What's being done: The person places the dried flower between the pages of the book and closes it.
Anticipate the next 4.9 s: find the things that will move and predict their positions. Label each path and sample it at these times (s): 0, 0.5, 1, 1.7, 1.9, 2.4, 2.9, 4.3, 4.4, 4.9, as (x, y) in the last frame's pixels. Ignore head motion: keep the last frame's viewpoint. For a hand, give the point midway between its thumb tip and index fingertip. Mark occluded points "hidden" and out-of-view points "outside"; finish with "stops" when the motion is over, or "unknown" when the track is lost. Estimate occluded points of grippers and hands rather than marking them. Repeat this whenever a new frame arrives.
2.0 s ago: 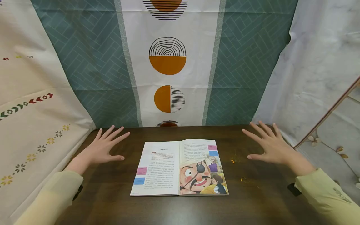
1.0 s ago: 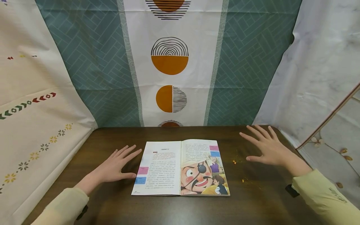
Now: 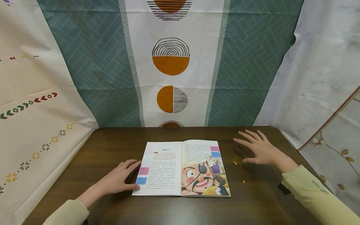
right hand: (238, 151) (237, 153) (237, 155) (238, 157) (239, 156) (243, 156) (246, 157) stops

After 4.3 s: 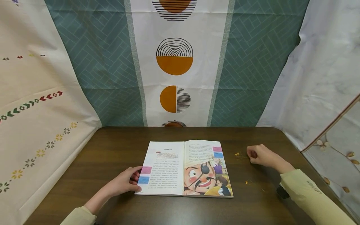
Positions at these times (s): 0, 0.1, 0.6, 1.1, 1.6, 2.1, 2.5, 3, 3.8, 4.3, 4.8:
branched dried yellow flower sprig: (241, 155) (241, 155) (239, 157) (236, 156) (233, 152) (231, 151) (228, 148) (215, 144) (188, 140) (172, 146) (164, 153)
right hand: (250, 159) (250, 159) (248, 159) (247, 157) (242, 155) (240, 149) (236, 145) (222, 139) (194, 137) (180, 141) (170, 148)

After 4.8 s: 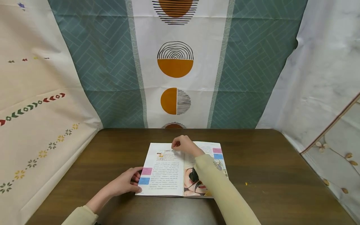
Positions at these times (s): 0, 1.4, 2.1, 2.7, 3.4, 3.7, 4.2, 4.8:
branched dried yellow flower sprig: (164, 154) (160, 163) stops
right hand: (171, 149) (166, 158) (165, 158) (172, 154) (192, 165) (203, 173) (213, 182) (218, 185)

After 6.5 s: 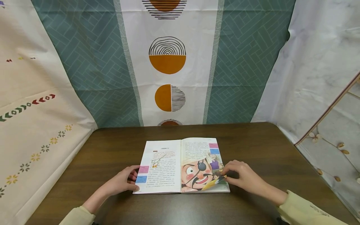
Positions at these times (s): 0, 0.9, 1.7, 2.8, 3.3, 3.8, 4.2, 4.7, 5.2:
book page with pirate illustration: (202, 164) (198, 160) (190, 160) (173, 159) (165, 165) (162, 167) stops
right hand: (221, 177) (213, 150) (200, 139) (165, 136) (150, 144) (145, 152) (144, 158) (144, 160) (150, 162)

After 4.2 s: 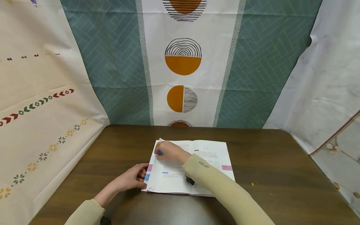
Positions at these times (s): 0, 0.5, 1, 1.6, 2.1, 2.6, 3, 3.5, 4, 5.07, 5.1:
right hand: (154, 156) (154, 158) (160, 161) (167, 163) (172, 157) (208, 148) (235, 151) (255, 169) (263, 178) (266, 191) (266, 191)

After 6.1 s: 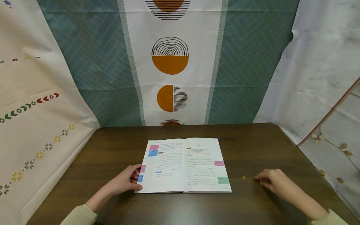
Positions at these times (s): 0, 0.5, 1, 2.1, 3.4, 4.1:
small dried yellow flower stem: (248, 178) (249, 179) (251, 182) (250, 182) (225, 163) (205, 147)
right hand: (257, 182) (257, 181) (257, 179) (259, 182) (235, 157) (214, 147)

